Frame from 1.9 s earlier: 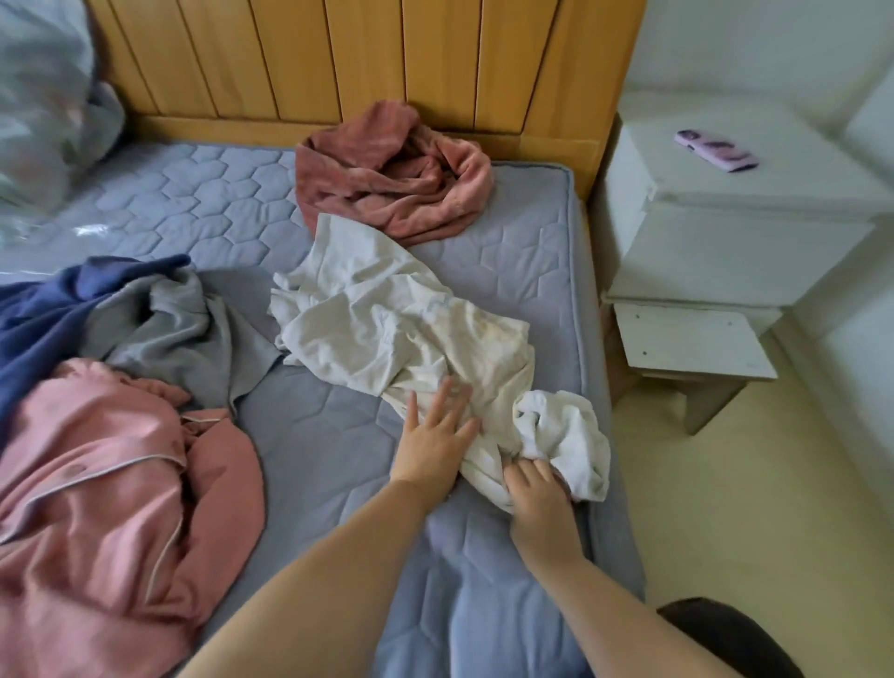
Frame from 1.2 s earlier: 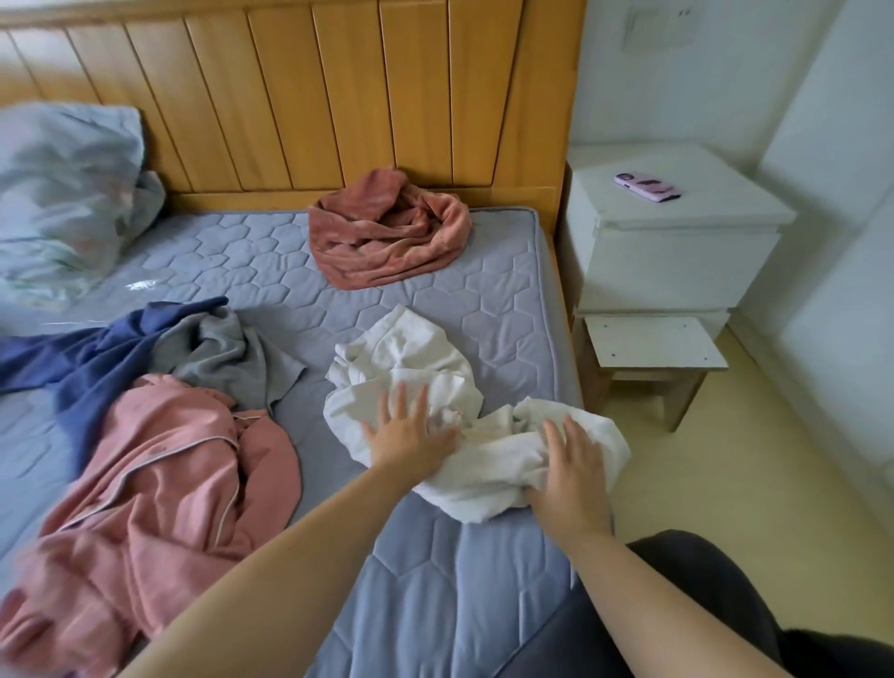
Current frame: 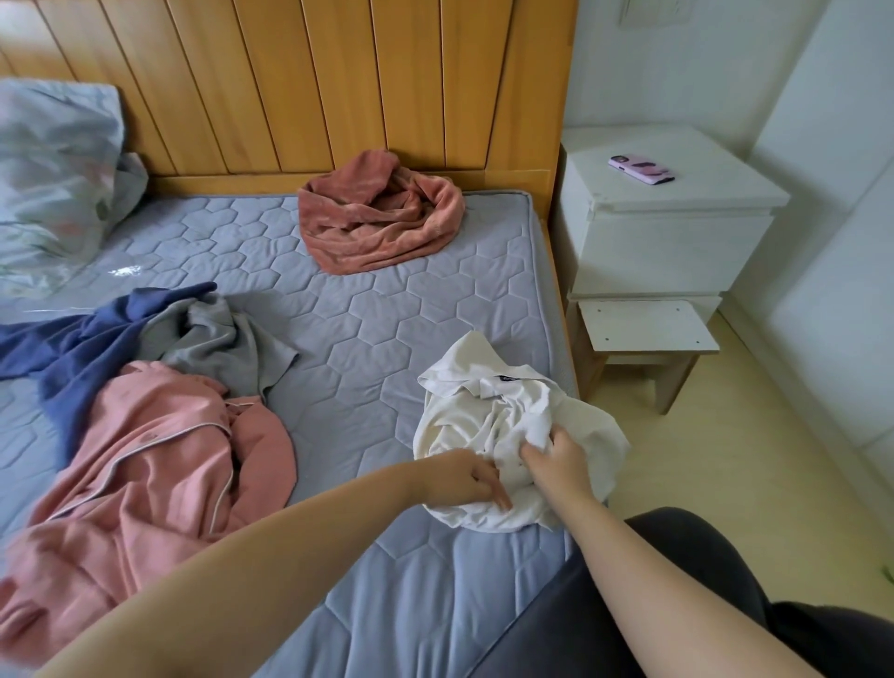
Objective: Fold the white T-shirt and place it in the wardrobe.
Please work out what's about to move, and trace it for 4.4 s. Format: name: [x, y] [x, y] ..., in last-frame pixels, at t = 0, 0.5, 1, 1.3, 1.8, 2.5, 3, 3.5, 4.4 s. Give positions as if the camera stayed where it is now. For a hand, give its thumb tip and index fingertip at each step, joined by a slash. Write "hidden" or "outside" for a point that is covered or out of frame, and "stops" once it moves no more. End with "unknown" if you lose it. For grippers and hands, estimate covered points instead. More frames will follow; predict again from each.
white T-shirt: [506, 426] [519, 446] [502, 434] [516, 431] [545, 443] [548, 456] [524, 396] [536, 410] [457, 410]
left hand: [485, 490]/[510, 507] [504, 410]/[514, 358] [463, 356]/[473, 350] [496, 377]/[481, 326] [518, 406]/[509, 432] [465, 364]/[470, 376] [428, 259]/[438, 265] [433, 339]/[426, 347] [398, 282]/[367, 240]
right hand: [520, 439]/[525, 432] [594, 455]/[578, 449] [550, 346]/[535, 327] [571, 331]/[553, 318] [603, 298]/[612, 333] [637, 423]/[647, 410] [611, 267]/[616, 283] [595, 298]/[586, 318] [552, 308]/[557, 265]

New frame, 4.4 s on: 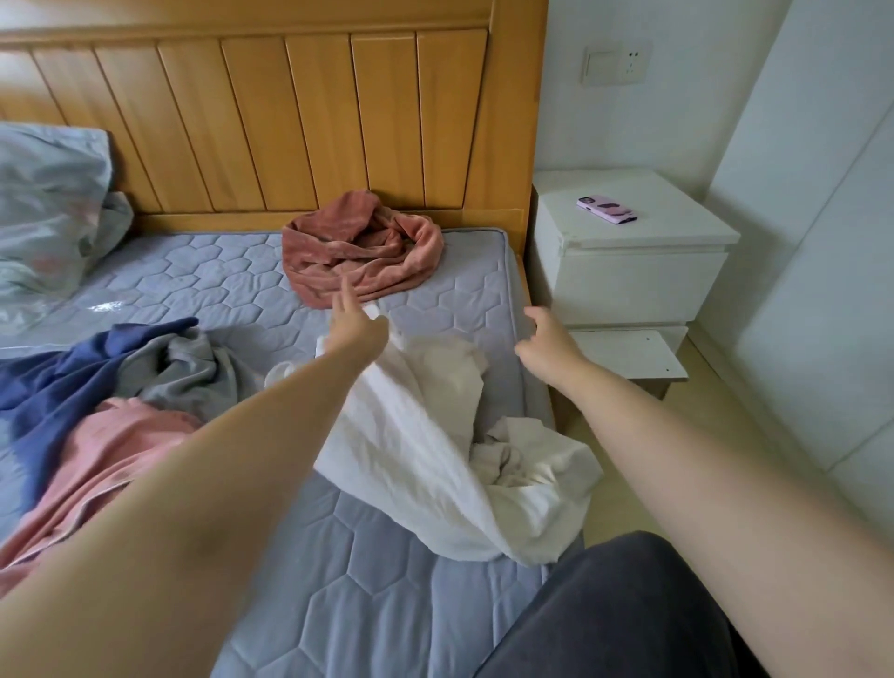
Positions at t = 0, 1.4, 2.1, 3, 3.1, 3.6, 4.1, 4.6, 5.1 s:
white T-shirt: [433, 440] [407, 419] [475, 358] [630, 266] [608, 262] [751, 176] outside outside outside
left hand: [375, 318]/[345, 278] [467, 445]/[447, 419] [434, 317]/[452, 297] outside outside outside outside outside outside
right hand: [520, 341]/[524, 301] [512, 437]/[522, 445] [595, 257]/[574, 260] outside outside outside unknown

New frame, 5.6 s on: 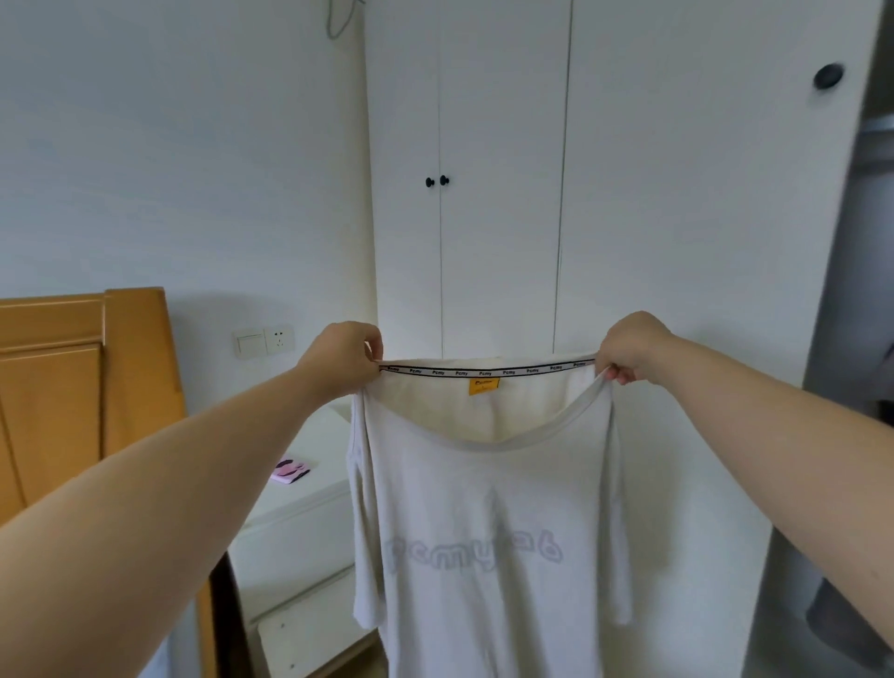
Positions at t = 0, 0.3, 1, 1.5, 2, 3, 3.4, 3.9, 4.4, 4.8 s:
white T-shirt: [489, 531] [492, 537] [479, 568] [467, 554] [409, 569] outside outside outside outside outside
left hand: [359, 363]/[373, 364] [370, 365]/[389, 367] [377, 445]/[386, 426] [357, 386]/[338, 406] [281, 378]/[262, 405] unknown
right hand: [613, 370]/[610, 363] [603, 366]/[590, 368] [567, 382]/[574, 383] [543, 386]/[559, 405] [512, 386]/[522, 402] outside/[0, 73] outside [34, 600]/[48, 598] outside/[15, 574] outside

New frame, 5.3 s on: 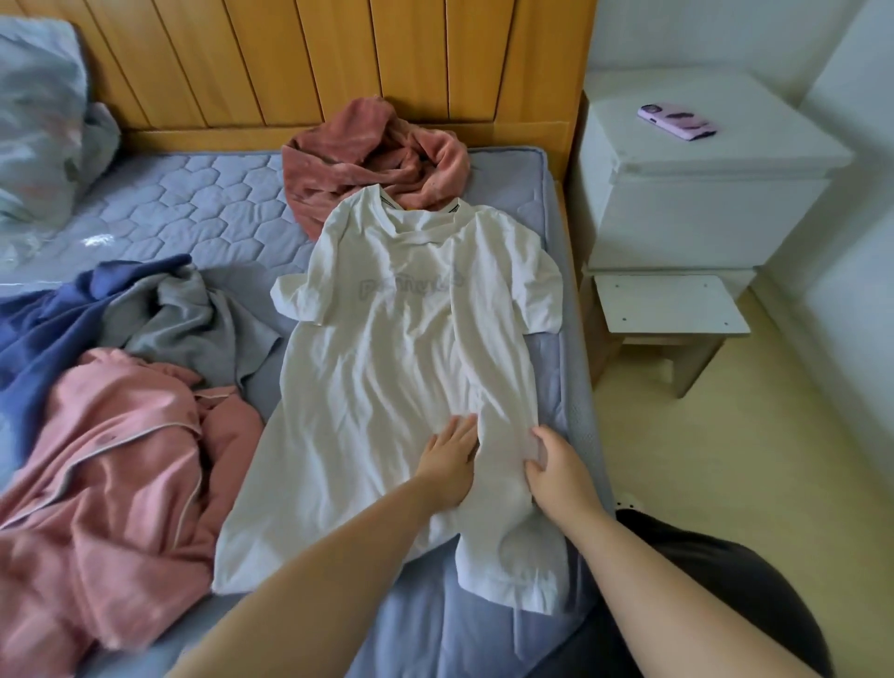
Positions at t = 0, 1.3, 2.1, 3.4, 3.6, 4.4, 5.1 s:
white T-shirt: [412, 384] [410, 402] [425, 411] [423, 434] [424, 431] [411, 436] [397, 435]
left hand: [471, 446]/[481, 413] [431, 550]/[448, 517] [424, 528]/[436, 525] [321, 645]/[354, 559] [273, 603]/[288, 540] [366, 640]/[378, 545] [460, 618]/[472, 576]
right hand: [528, 454]/[532, 422] [600, 540]/[588, 548] [602, 547]/[579, 520] [530, 621]/[494, 543] [514, 602]/[478, 537] [527, 638]/[486, 597] [606, 609]/[605, 547]

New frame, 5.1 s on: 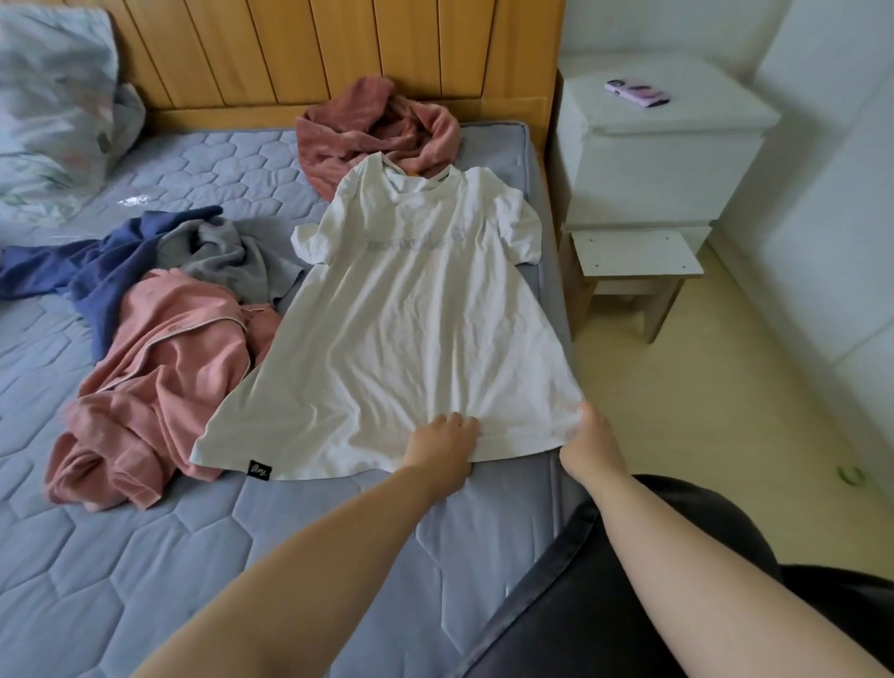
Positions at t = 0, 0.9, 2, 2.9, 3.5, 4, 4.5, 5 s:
white T-shirt: [408, 322] [414, 326] [414, 331] [415, 306] stops
left hand: [459, 454]/[469, 428] [464, 460]/[481, 453] [467, 300]/[451, 283] [477, 305]/[467, 279] [476, 304]/[467, 280] [476, 303]/[468, 281] [475, 303]/[467, 281] [479, 304]/[473, 275]
right hand: [571, 442]/[571, 404] [591, 441]/[579, 420] [523, 322]/[533, 300] [540, 228]/[544, 202] [528, 269]/[544, 282] [526, 290]/[528, 289] [519, 273]/[513, 251] [525, 281]/[524, 268]

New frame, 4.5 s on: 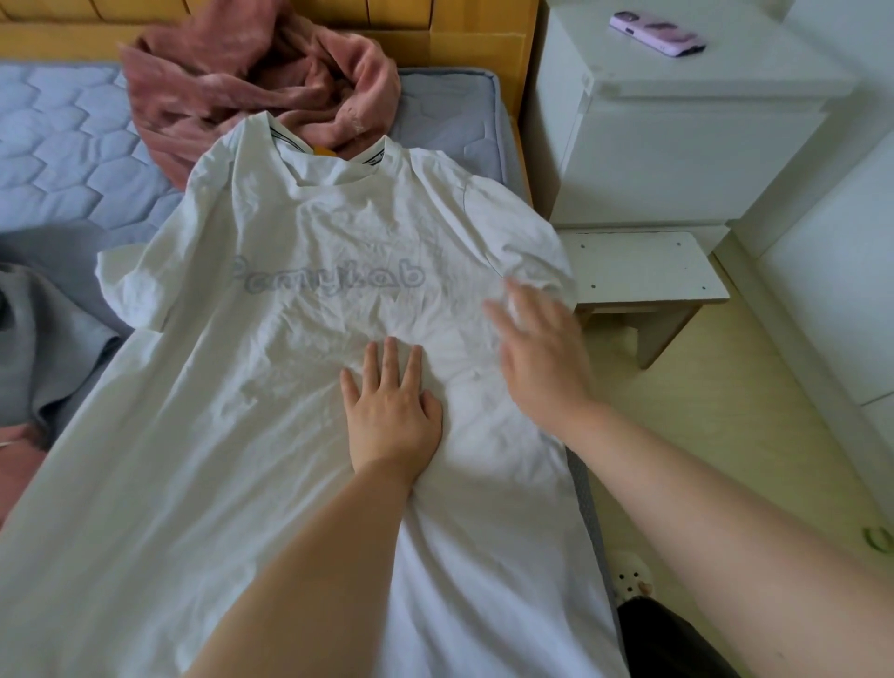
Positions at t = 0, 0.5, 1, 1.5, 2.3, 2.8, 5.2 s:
white T-shirt: [328, 398] [332, 396] [327, 380] [329, 371] [373, 372] [374, 368] [279, 397]
left hand: [425, 390]/[412, 342] [433, 383]/[422, 331] [432, 365]/[404, 321] [433, 364]/[404, 319] [464, 216]/[428, 194] [354, 205]/[349, 227] outside
right hand: [498, 340]/[487, 300] [505, 344]/[502, 315] [564, 265]/[570, 273] [449, 248]/[446, 224] [465, 323]/[471, 284] [463, 325]/[470, 281] [283, 403]/[340, 330]

